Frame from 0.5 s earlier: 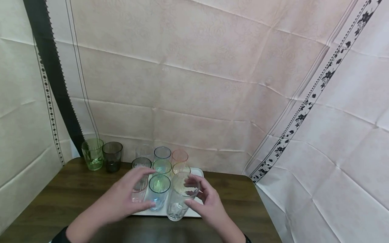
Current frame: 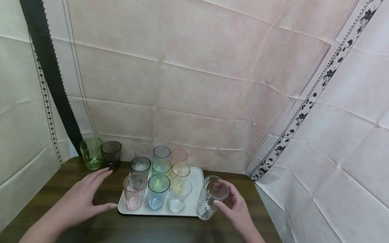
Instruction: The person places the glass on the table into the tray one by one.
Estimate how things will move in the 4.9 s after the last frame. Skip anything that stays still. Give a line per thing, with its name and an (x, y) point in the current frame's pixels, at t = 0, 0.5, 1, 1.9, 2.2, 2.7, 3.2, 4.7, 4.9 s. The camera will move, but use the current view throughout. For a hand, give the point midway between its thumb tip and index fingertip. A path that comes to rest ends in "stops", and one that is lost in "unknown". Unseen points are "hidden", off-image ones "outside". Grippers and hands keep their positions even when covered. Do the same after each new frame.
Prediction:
clear glass: (211, 197) (210, 190) (200, 172) (197, 165) stops
left hand: (115, 187) (113, 191) (109, 194) (107, 196) (106, 196) (103, 196) (103, 197) (84, 150) (85, 150)
right hand: (215, 191) (213, 182) (203, 166) (196, 162) (196, 162) (201, 166) (210, 193) (214, 207) (215, 207)

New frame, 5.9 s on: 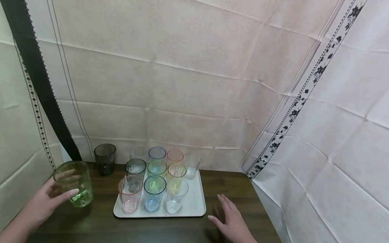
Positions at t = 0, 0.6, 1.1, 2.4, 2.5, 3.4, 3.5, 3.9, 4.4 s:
green glass: (75, 184) (115, 197) (162, 207) (191, 208) (196, 207) (201, 179) (199, 177) (196, 174) (194, 177)
left hand: (76, 178) (115, 193) (159, 204) (122, 218) (110, 216) (102, 212) (101, 212) (99, 213) (98, 215)
right hand: (212, 205) (200, 203) (172, 203) (192, 203) (197, 202) (201, 176) (200, 174) (197, 171) (194, 174)

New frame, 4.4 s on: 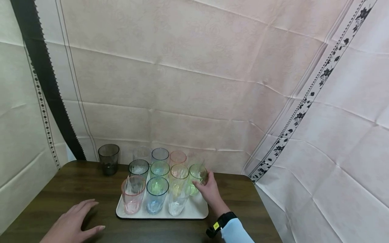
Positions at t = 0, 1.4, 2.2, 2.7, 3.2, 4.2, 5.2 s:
dark smoky gray glass: (109, 159) (109, 159) (109, 159) (109, 159) (108, 160) (96, 175) (157, 203)
left hand: (101, 214) (99, 211) (94, 191) (101, 153) (105, 152) (94, 165) (157, 192)
right hand: (196, 176) (205, 189) (210, 212) (212, 215) (214, 215) (212, 213) (174, 197)

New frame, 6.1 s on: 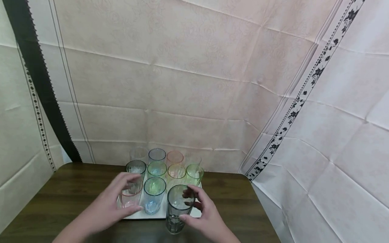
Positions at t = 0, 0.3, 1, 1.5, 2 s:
dark smoky gray glass: (179, 209) (196, 208) (201, 199) (197, 195) (196, 196)
left hand: (142, 191) (118, 192) (106, 201) (101, 204) (101, 205)
right hand: (182, 200) (199, 200) (204, 192) (199, 190) (197, 191)

